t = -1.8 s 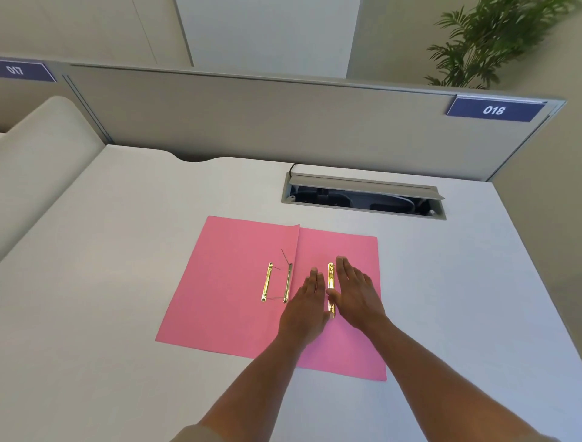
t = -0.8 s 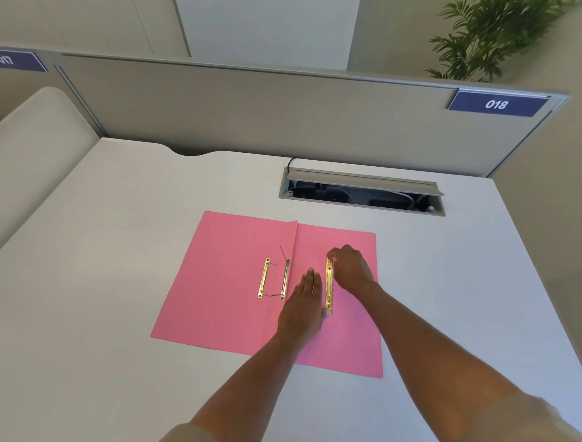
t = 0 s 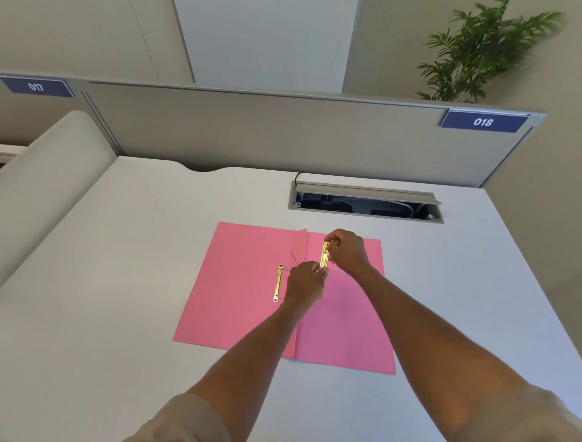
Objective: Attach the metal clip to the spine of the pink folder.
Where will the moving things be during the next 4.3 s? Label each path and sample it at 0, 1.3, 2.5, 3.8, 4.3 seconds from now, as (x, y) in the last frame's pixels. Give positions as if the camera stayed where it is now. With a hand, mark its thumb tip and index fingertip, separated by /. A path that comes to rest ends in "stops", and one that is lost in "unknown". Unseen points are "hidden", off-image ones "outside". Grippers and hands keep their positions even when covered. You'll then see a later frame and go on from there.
gold metal clip bar: (325, 257) (277, 272) (283, 272) stops
left hand: (324, 269)/(322, 284) (275, 272)/(278, 273) (284, 268)/(288, 273) (285, 272)/(286, 275) (286, 271)/(285, 269)
right hand: (340, 246)/(328, 244) (304, 262)/(303, 259) (295, 262)/(292, 268) (299, 268)/(296, 259) (297, 304)/(288, 296)

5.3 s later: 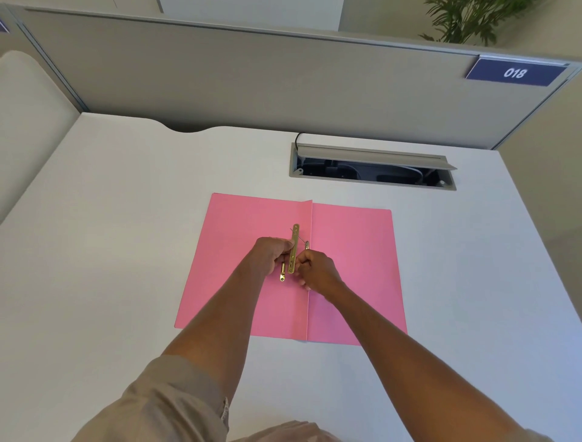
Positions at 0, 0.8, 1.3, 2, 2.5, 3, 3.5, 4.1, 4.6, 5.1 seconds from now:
gold metal clip bar: (294, 249) (295, 249) (300, 254) (305, 262) stops
left hand: (293, 244)/(294, 248) (296, 245)/(297, 248) (299, 253)/(298, 252) (307, 257)/(304, 259) (305, 258)/(301, 258) (297, 260)/(310, 255) (300, 263)/(308, 258) (302, 263)/(308, 244) (302, 262)/(307, 245) (302, 264)/(306, 249)
right hand: (308, 270)/(297, 271) (312, 266)/(303, 266) (306, 267)/(303, 272) (312, 270)/(313, 277) (313, 271)/(313, 278) (314, 271)/(314, 278) (311, 239)/(309, 238) (312, 235)/(311, 237) (311, 234)/(309, 236) (320, 245)/(320, 249)

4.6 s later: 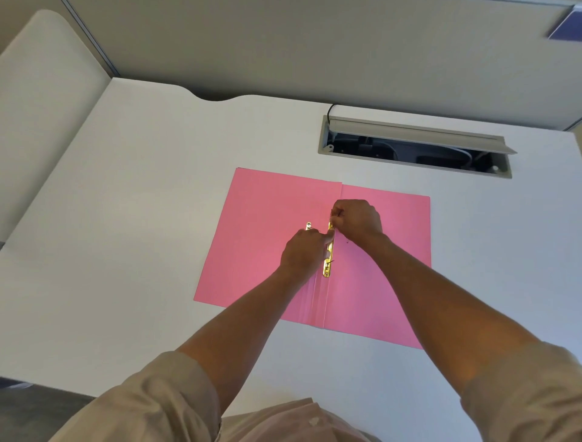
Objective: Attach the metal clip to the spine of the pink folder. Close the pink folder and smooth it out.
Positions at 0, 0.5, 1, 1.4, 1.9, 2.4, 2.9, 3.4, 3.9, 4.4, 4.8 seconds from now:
left hand: (325, 247)/(331, 230) (324, 249)/(330, 234) (322, 251)/(329, 239) (320, 257)/(330, 239) (321, 255)/(331, 239) (322, 258)/(329, 238) (323, 259)/(329, 238) (322, 258)/(330, 238) (322, 256)/(329, 237) (292, 239)/(284, 218) (259, 228)/(226, 209)
right hand: (337, 218)/(334, 220) (345, 230)/(345, 235) (335, 269)/(335, 271) (339, 279)/(327, 279) (335, 285)/(327, 275) (332, 285)/(321, 286) (333, 286)/(329, 286) (355, 271)/(371, 255) (357, 264)/(382, 239) stops

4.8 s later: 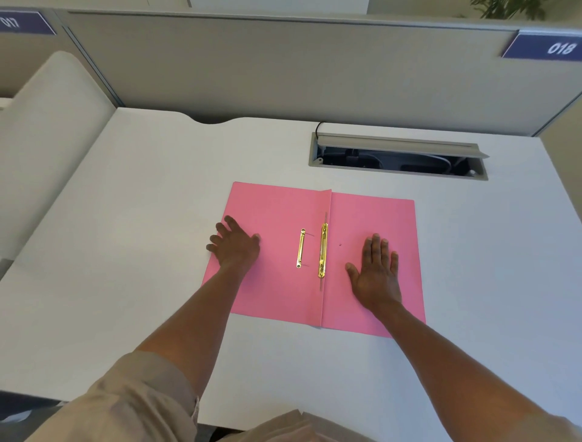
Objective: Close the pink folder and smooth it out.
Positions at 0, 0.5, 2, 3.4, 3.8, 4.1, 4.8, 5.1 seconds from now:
pink folder: (317, 257) (320, 258) (358, 259) (372, 263) stops
left hand: (256, 235)/(225, 219) (238, 226)/(217, 222) (336, 176)/(344, 163) (427, 243)/(424, 247) (426, 249)/(421, 256) (422, 257)/(422, 244) (363, 262)/(350, 237) (351, 263)/(334, 238)
right hand: (351, 264)/(372, 240) (350, 264)/(372, 241) (353, 264)/(371, 240) (433, 259)/(442, 241) (434, 259)/(444, 240) (432, 261)/(441, 242) (411, 259)/(427, 241) (403, 264)/(421, 241)

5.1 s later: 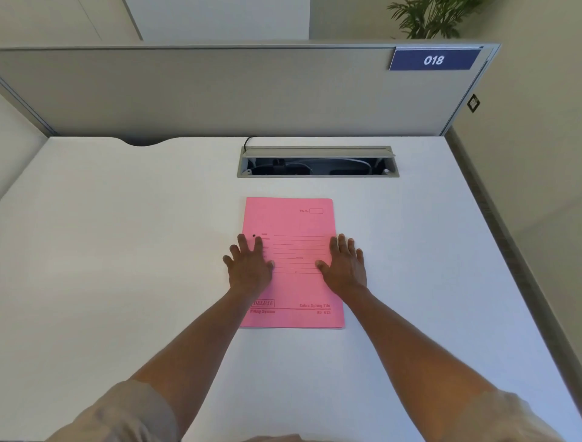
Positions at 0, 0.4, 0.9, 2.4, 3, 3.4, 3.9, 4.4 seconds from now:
pink folder: (291, 262) (289, 261) (290, 262) (202, 242) (186, 204) (189, 188) stops
left hand: (270, 263)/(255, 241) (247, 256)/(239, 243) (248, 255)/(249, 235) (160, 238)/(155, 223) (151, 201)/(146, 189) (157, 184)/(155, 182) (164, 184)/(154, 175) (183, 177)/(178, 160)
right hand: (320, 259)/(336, 236) (320, 260)/(335, 236) (321, 261)/(335, 236) (241, 232)/(242, 219) (223, 192)/(228, 179) (224, 180)/(228, 169) (227, 180)/(232, 171) (203, 178)/(216, 162)

